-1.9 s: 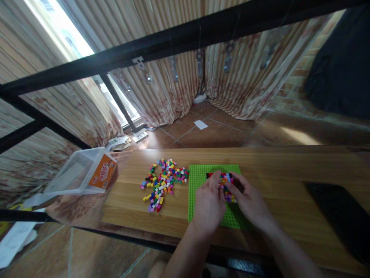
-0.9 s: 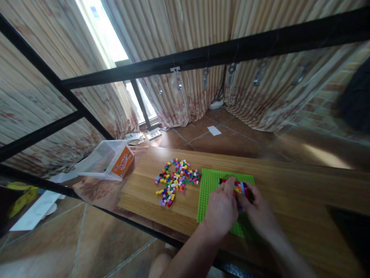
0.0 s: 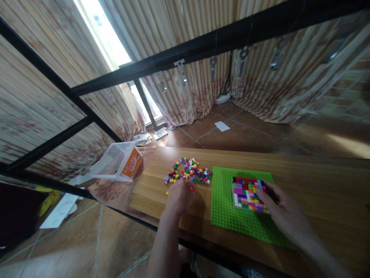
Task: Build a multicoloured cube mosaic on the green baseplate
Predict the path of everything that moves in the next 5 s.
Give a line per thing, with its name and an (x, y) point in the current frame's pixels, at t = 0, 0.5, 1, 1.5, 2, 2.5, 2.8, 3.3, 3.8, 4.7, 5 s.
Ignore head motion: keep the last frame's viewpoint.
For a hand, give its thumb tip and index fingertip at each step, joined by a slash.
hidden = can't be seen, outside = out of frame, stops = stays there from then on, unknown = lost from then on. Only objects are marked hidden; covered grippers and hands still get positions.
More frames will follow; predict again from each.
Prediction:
left hand: (191, 192)/(196, 191) (194, 188)/(197, 190) (245, 199)/(248, 202) (252, 196)/(255, 199) (251, 196)/(254, 197) (249, 196)/(255, 184) (248, 196)/(249, 175) (247, 197)/(246, 174) (218, 182)/(221, 170) (205, 181)/(208, 184) (207, 180)/(210, 182)
right hand: (257, 188)/(258, 183) (258, 187)/(258, 182) (260, 185)/(256, 180) (260, 186)/(258, 181) (259, 187)/(257, 181) (255, 191)/(259, 180) (256, 192)/(259, 180) (255, 192)/(258, 180) (261, 190)/(259, 177) (247, 192)/(248, 181) (252, 189)/(252, 181)

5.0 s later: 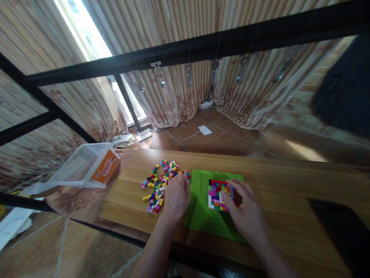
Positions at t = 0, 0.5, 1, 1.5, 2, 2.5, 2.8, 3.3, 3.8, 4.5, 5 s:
small white brick: hidden (209, 186) (220, 188) hidden hidden hidden hidden hidden hidden hidden hidden
small white brick: hidden hidden hidden hidden hidden hidden hidden hidden (199, 180) (214, 184) (220, 187)
left hand: (185, 183)/(188, 186) (206, 189)/(211, 190) (216, 189)/(221, 191) (216, 187)/(220, 187) (214, 188)/(219, 188) (214, 191)/(220, 188) (189, 182)/(194, 176) (180, 177)/(184, 177) (198, 182)/(201, 185) (212, 188)/(217, 187) (214, 189)/(220, 188)
right hand: (224, 191)/(226, 183) (236, 187)/(233, 183) (235, 188)/(232, 185) (234, 189)/(231, 185) (225, 194)/(220, 186) (225, 195)/(221, 188) (225, 197)/(222, 187) (229, 194)/(226, 188) (238, 190)/(231, 186) stops

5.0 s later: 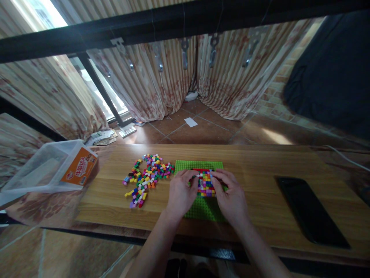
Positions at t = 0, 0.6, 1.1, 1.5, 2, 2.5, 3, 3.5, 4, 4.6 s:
right hand: (213, 178)/(209, 175) (207, 183)/(201, 177) (204, 183)/(200, 177) (207, 181)/(204, 177) (205, 183)/(201, 177) (208, 181)/(203, 177) (208, 182)/(204, 177) (207, 180)/(203, 179) (203, 177)/(202, 178) (206, 175)/(207, 168)

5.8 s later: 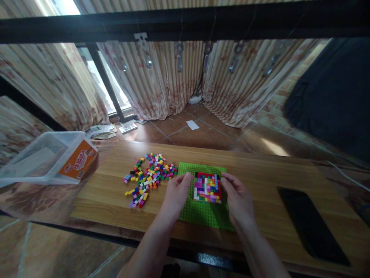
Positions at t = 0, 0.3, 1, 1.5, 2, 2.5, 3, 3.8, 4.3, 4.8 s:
left hand: (193, 173)/(196, 182) (189, 181)/(193, 175) (202, 178)/(199, 177) (204, 181)/(205, 178) (195, 183)/(203, 182) (198, 184)/(206, 180) (198, 185)/(206, 180) (181, 178)/(184, 173) (175, 173)/(175, 173) (179, 176)/(182, 177)
right hand: (221, 177)/(220, 174) (222, 177)/(221, 175) (208, 185)/(203, 179) (204, 186)/(198, 182) (206, 180)/(203, 180) (206, 179)/(205, 176) (207, 178)/(207, 173) (207, 177)/(209, 173) (212, 175)/(212, 172) (213, 176)/(210, 174)

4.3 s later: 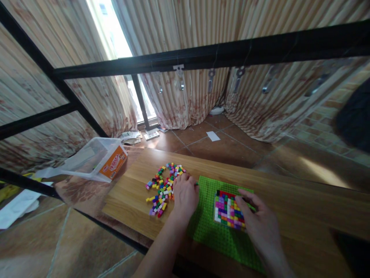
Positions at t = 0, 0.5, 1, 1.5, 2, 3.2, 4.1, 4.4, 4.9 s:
small green brick: hidden (204, 188) (227, 202) (236, 197) (225, 198) hidden (226, 199) stops
left hand: (195, 186)/(195, 185) (200, 190)/(204, 192) (222, 205)/(225, 207) (213, 200)/(218, 201) (218, 212)/(229, 205) (217, 211)/(226, 201) (226, 215)/(229, 209) (217, 211)/(224, 209) (218, 218)/(231, 210)
right hand: (238, 196)/(237, 192) (239, 198)/(235, 194) (227, 206)/(223, 204) (239, 200)/(232, 197) (229, 200)/(226, 202) (227, 197)/(232, 192) (233, 207)/(230, 214) (244, 202)/(242, 203) (230, 203)/(230, 205)

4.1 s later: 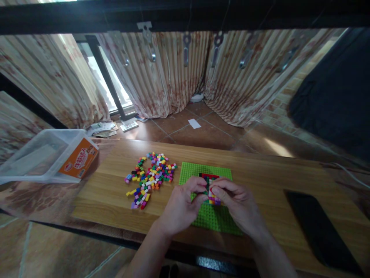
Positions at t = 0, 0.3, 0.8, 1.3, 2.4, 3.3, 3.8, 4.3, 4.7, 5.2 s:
left hand: (207, 195)/(210, 190) (199, 194)/(205, 190) (200, 200)/(212, 190) (200, 206)/(213, 189) (198, 198)/(207, 192) (203, 188)/(208, 188) (204, 188)/(210, 188) (203, 188)/(210, 183) (204, 189)/(210, 184) (174, 183)/(178, 181)
right hand: (213, 187)/(211, 193) (223, 181)/(221, 182) (211, 184)/(211, 185) (216, 182)/(215, 179) (214, 182)/(215, 176) (219, 180)/(216, 176) (217, 182)/(217, 176) (212, 183)/(216, 174) stops

